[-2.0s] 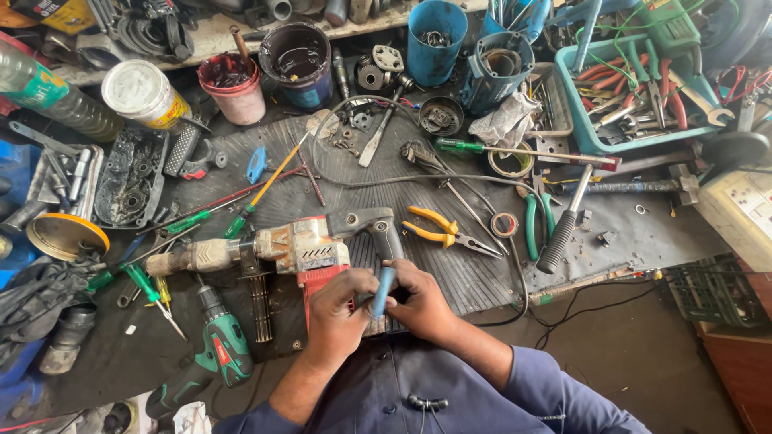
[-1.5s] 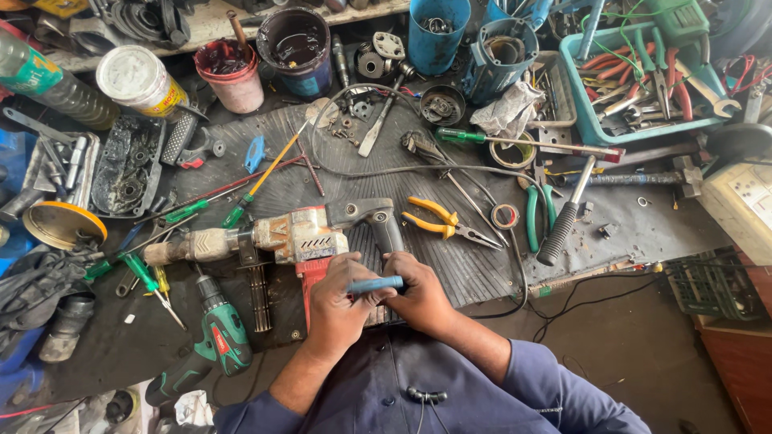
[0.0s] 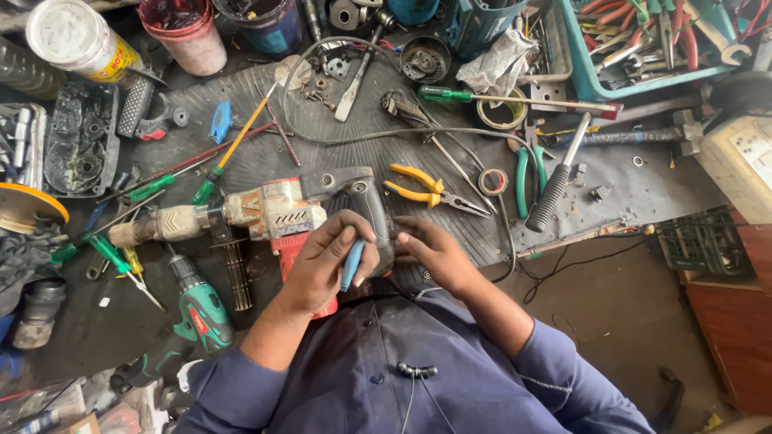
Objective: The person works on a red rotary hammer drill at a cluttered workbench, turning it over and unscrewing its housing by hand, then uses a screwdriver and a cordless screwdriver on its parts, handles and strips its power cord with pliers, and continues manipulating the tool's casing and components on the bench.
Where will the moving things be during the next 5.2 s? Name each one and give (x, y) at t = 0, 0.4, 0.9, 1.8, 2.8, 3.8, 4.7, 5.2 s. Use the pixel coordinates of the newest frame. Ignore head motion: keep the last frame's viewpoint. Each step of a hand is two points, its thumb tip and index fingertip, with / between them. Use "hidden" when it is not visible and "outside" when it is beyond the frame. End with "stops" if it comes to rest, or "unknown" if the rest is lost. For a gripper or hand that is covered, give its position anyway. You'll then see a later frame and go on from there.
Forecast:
red rotary hammer drill: (287, 215) (288, 216) (287, 216) (291, 219) (195, 279) (214, 270) (197, 286) (266, 246)
blue T-handle hex key: (352, 264) (352, 268) (347, 258) (351, 263) hidden hidden (380, 274) (288, 209)
left hand: (343, 227)/(369, 231) (344, 274)/(370, 256) (376, 265)/(354, 231) (352, 274)/(360, 268) (360, 274)/(354, 262) (357, 295)/(347, 261) (358, 297)/(349, 272) (254, 246)/(248, 230)
right hand: (403, 239)/(396, 223) (377, 258)/(374, 255) (390, 239)/(375, 254) (394, 231)/(385, 239) (373, 308)/(320, 271) (369, 283)/(363, 278) (341, 289)/(334, 269) (389, 233)/(396, 214)

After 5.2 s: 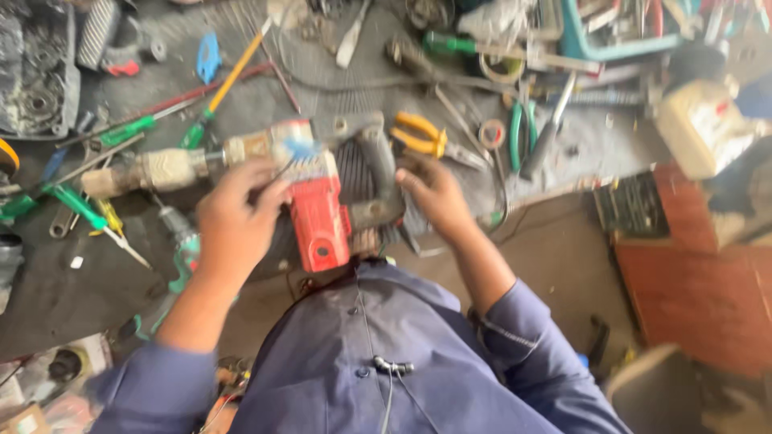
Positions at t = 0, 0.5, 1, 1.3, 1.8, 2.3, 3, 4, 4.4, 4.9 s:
red rotary hammer drill: (302, 175) (285, 142) (262, 174) (301, 178) (306, 179) (315, 183) (322, 169) (318, 172) stops
blue T-handle hex key: (297, 149) (177, 201) (189, 253) (130, 242) (164, 146) (172, 122) stops
left hand: (278, 181)/(270, 164) (268, 236)/(204, 214) (190, 280)/(191, 267) (152, 291)/(144, 268) (190, 206)/(168, 178) (285, 77)/(287, 63) (324, 27)/(314, 14) (325, 30)/(323, 24) (346, 34)/(336, 24) (299, 38)/(298, 42)
right hand: (401, 176)/(403, 159) (344, 124)/(356, 136) (376, 202)/(348, 198) (391, 206)/(371, 201) (411, 215)/(400, 199) (396, 206)/(393, 206) (391, 201)/(388, 199) (393, 203)/(387, 200) (393, 205)/(389, 201) (399, 201)/(390, 197)

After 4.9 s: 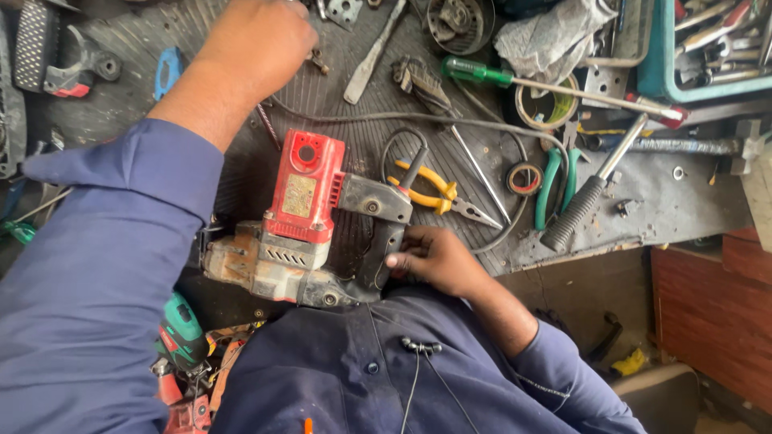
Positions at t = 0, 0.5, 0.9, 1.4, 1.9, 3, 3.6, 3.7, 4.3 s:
green cordless screwdriver: (181, 332) (181, 332) (181, 332) (181, 332) (181, 332) (181, 332) (181, 332) (181, 332) outside
left hand: (289, 42)/(289, 45) (379, 146)/(376, 138) (410, 256)/(415, 248) (386, 257)/(386, 243) (388, 254)/(384, 246) (396, 251)/(380, 244) (262, 359)/(235, 329) (198, 394)/(141, 334) (135, 404)/(94, 320)
right hand: (393, 259)/(387, 244) (456, 233)/(464, 221) (415, 259)/(417, 254) (420, 231)/(423, 222) (411, 226)/(415, 215) (401, 230)/(409, 220) (405, 217)/(419, 219) (409, 229)/(421, 240) (382, 252)/(376, 226)

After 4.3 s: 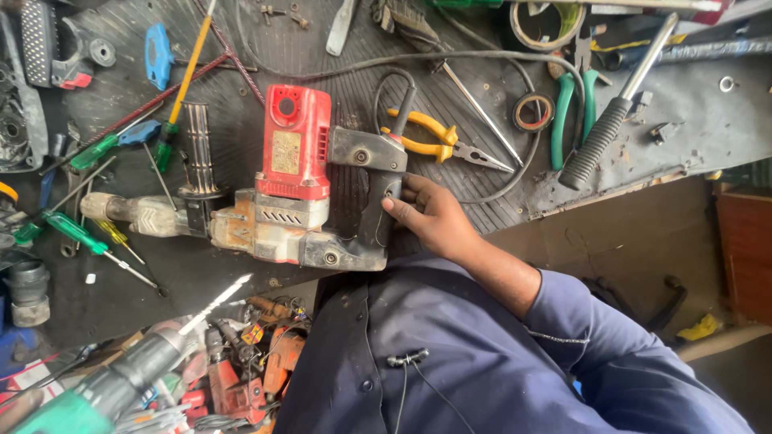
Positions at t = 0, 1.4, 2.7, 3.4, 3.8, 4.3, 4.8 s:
red rotary hammer drill: (283, 211) (289, 183) (290, 171) (293, 155) (284, 206) stops
green cordless screwdriver: (84, 404) (291, 267) (270, 234) (274, 209) (64, 311) (181, 292) (162, 289)
grey power cord: (446, 54) (446, 54) (446, 54) (446, 54) (446, 54) (446, 54) (502, 48)
left hand: (162, 359)/(118, 284) (289, 316)/(322, 199) (283, 277)/(315, 165) (296, 252)/(306, 155) (127, 344)/(33, 281) (215, 322)/(156, 303) (233, 292)/(228, 276)
right hand: (388, 203)/(382, 180) (378, 213)/(381, 180) (380, 185)/(386, 148) (381, 184)/(386, 146) (403, 168)/(413, 138) (405, 112)/(424, 74) (534, 133)/(546, 121)

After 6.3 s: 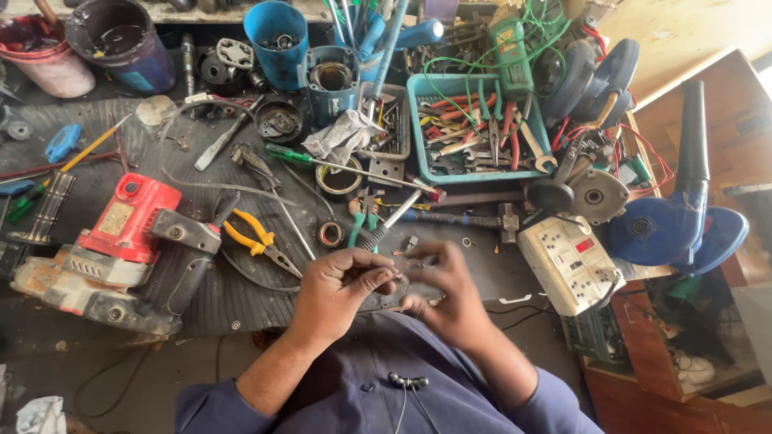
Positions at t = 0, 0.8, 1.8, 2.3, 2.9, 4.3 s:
yellow-handled long-nose pliers: (262, 244) (262, 244) (262, 244) (262, 244) (262, 244) (270, 259)
grey power cord: (380, 283) (390, 304) (344, 288) (309, 359) (289, 385) (328, 320)
left hand: (384, 273)/(388, 264) (397, 303)/(389, 294) (272, 336)/(282, 347) outside outside (255, 244)/(259, 240)
right hand: (402, 297)/(405, 272) (402, 325)/(400, 317) (310, 362)/(316, 366) outside outside (321, 354)/(298, 353)

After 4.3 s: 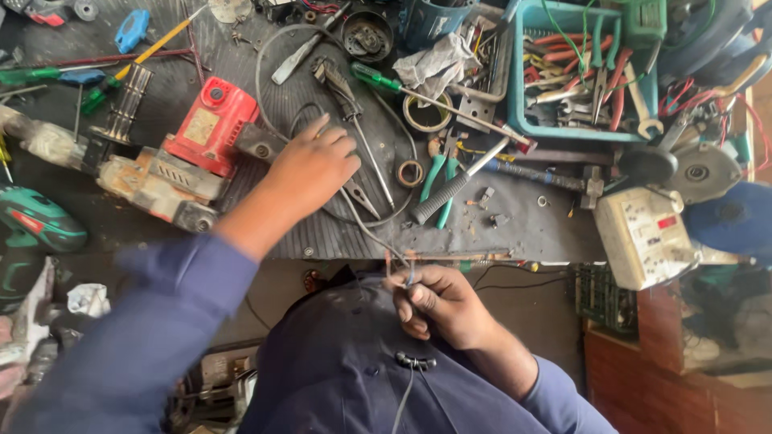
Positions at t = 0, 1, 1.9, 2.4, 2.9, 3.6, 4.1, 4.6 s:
yellow-handled long-nose pliers: (350, 187) (325, 231) (252, 314) (292, 229) (290, 248) (279, 377) (307, 323) (316, 309)
grey power cord: (398, 256) (429, 241) (306, 252) (312, 258) (312, 277) (313, 306) (315, 271) (314, 250)
left hand: (345, 169)/(347, 166) (348, 242)/(328, 219) (260, 350)/(226, 339) (288, 270)/(266, 253) (286, 299)/(263, 277) (305, 415)/(289, 388) (329, 352)/(325, 329) (341, 318)/(347, 302)
right hand: (419, 290)/(392, 285) (461, 262)/(439, 267) (267, 255)/(249, 262) (287, 163)/(268, 172) unknown

